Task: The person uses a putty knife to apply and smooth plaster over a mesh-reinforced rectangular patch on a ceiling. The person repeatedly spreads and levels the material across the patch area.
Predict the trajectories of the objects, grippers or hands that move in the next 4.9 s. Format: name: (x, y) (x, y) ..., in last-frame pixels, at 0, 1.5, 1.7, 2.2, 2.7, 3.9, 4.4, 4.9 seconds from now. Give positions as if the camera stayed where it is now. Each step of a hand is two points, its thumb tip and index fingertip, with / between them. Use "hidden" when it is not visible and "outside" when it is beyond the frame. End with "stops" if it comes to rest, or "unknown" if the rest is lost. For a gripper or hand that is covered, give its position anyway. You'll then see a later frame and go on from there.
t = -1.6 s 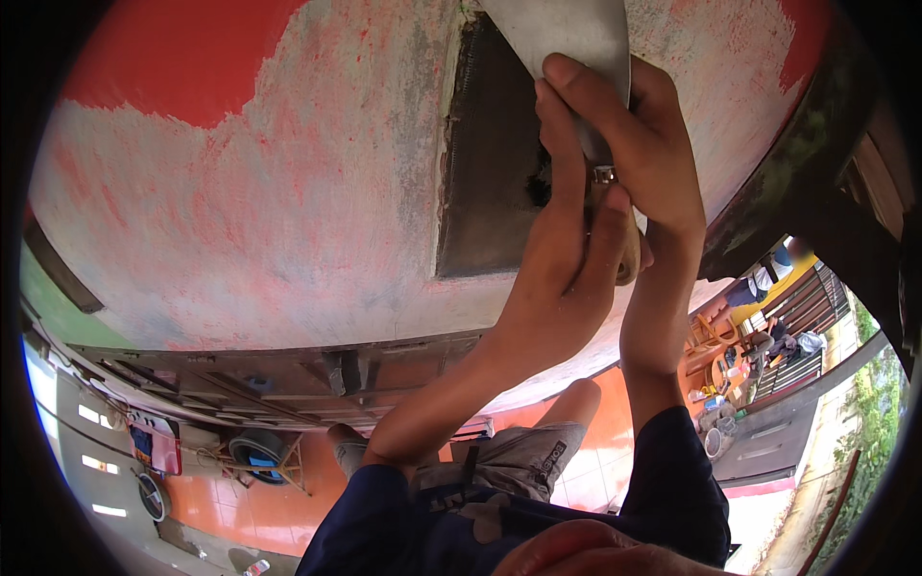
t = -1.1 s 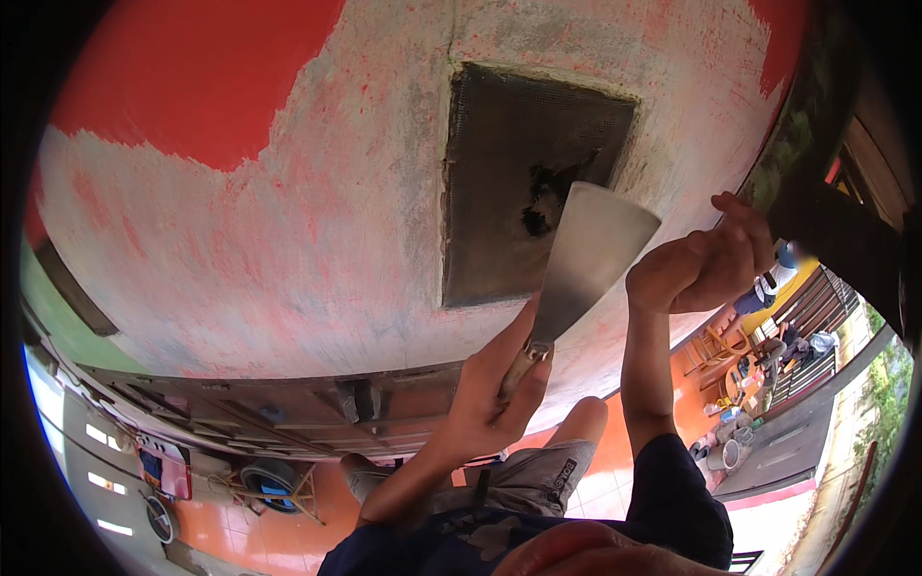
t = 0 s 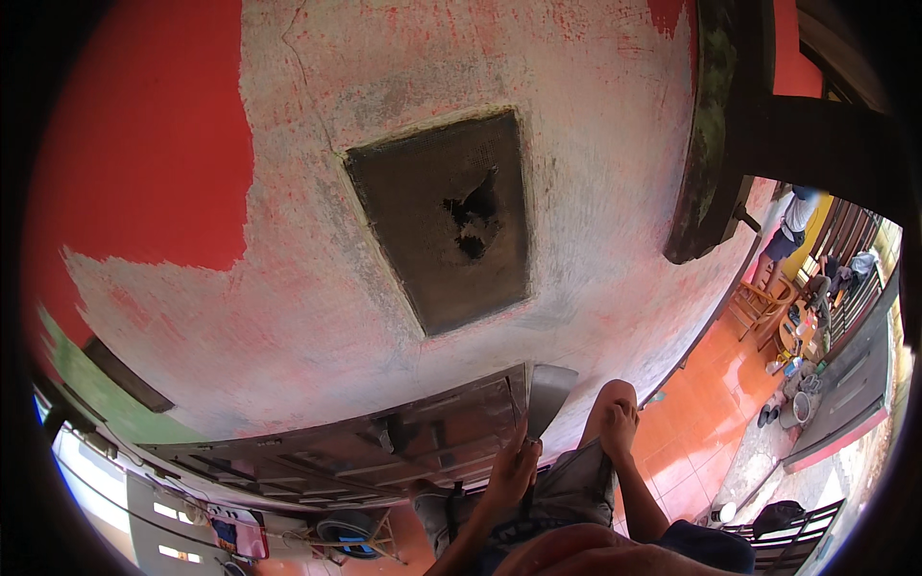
metal putty knife with wooden handle: (539, 418) (521, 72) (509, 34) (505, 14) outside outside outside (534, 6)
left hand: (535, 449)/(524, 419) (563, 126)/(486, 59) (547, 79)/(483, 30) (546, 34)/outside outside outside outside outside
right hand: (606, 417)/(611, 407) (455, 37)/(474, 19) (452, 10)/outside outside outside outside outside outside

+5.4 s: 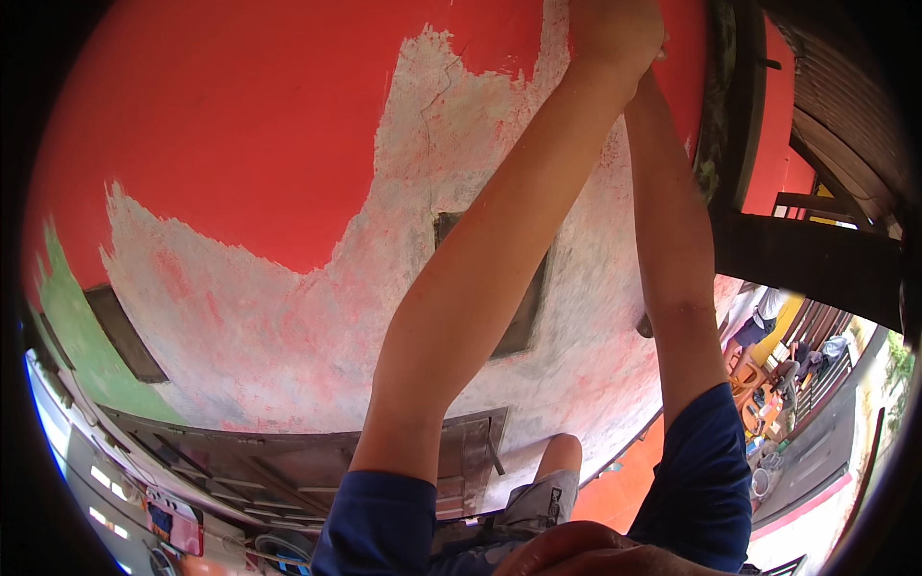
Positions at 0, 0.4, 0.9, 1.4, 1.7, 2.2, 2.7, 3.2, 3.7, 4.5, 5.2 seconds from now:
metal putty knife with wooden handle: (590, 266) (578, 335) (496, 470) (370, 404) (331, 370) (318, 362) (313, 362) (293, 354) (268, 346) (253, 339) (218, 321)
left hand: outside (548, 390)/(554, 340) (487, 498)/(488, 480) (384, 444)/(357, 411) (354, 407)/(326, 381) (336, 395)/(308, 367) (328, 394)/(307, 369) (313, 386)/(292, 355) (280, 375)/(258, 346) (257, 363)/(254, 325) (221, 337)/(221, 302)
right hand: (545, 10)/outside (629, 378)/(632, 369) (538, 465)/(532, 477) (366, 387)/(367, 389) (316, 334)/(319, 340) (296, 314)/(302, 333) (295, 316)/(297, 328) (276, 309)/(287, 324) (248, 295)/(257, 311) (236, 295)/(245, 308) (204, 274)/(214, 294)

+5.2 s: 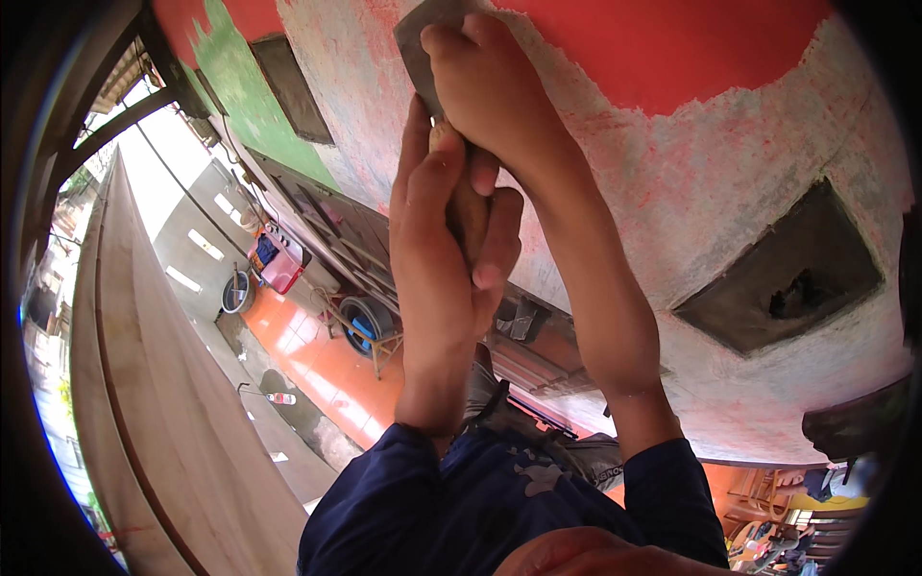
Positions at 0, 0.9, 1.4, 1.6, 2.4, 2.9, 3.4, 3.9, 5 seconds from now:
metal putty knife with wooden handle: (436, 104) (555, 310) (646, 370) (646, 371) (605, 328) (623, 280) (642, 253) (636, 254) (609, 242)
left hand: (434, 132)/(456, 78) (536, 345)/(541, 313) (535, 376)/(556, 344) (523, 374)/(535, 359) (580, 378)/(578, 314) (599, 351)/(599, 267) (601, 348)/(627, 279) (581, 349)/(630, 299) (572, 339)/(625, 302)
right hand: (438, 33)/(441, 66) (574, 277)/(563, 269) (674, 355)/(668, 338) (678, 357)/(672, 338) (656, 324)/(691, 286) (618, 191)/(632, 229) (627, 151)/(643, 199) (626, 145)/(642, 201) (599, 133)/(616, 179)

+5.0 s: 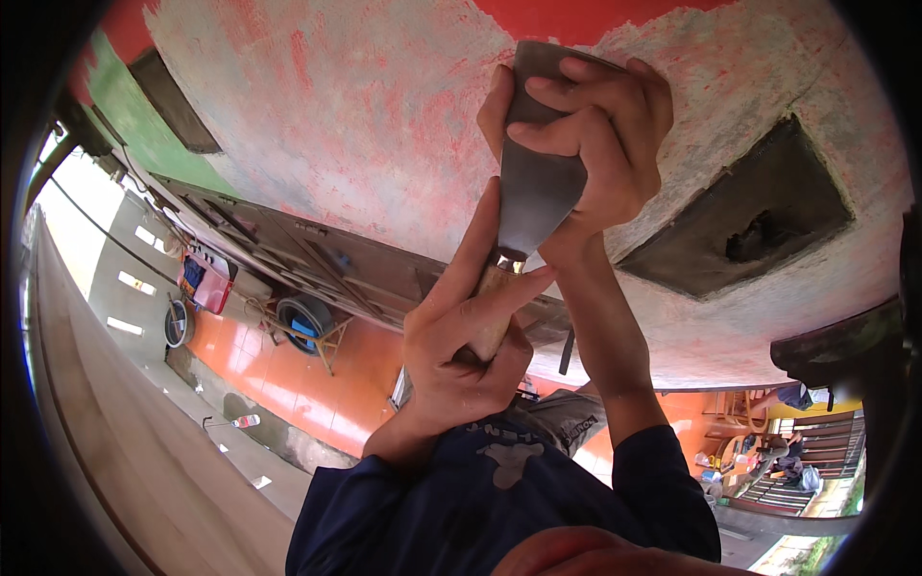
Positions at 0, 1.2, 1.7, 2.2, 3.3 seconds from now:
metal putty knife with wooden handle: (530, 209) (468, 208) (463, 194) (444, 188) (420, 162)
left hand: (505, 326)/(561, 279) (483, 299)/(412, 211) (490, 283)/(424, 201) (479, 270)/(414, 192) (443, 254)/(379, 171)
right hand: (502, 78)/(530, 131) (482, 130)/(481, 139) (466, 96)/(470, 117) (452, 77)/(458, 93) (424, 50)/(432, 75)

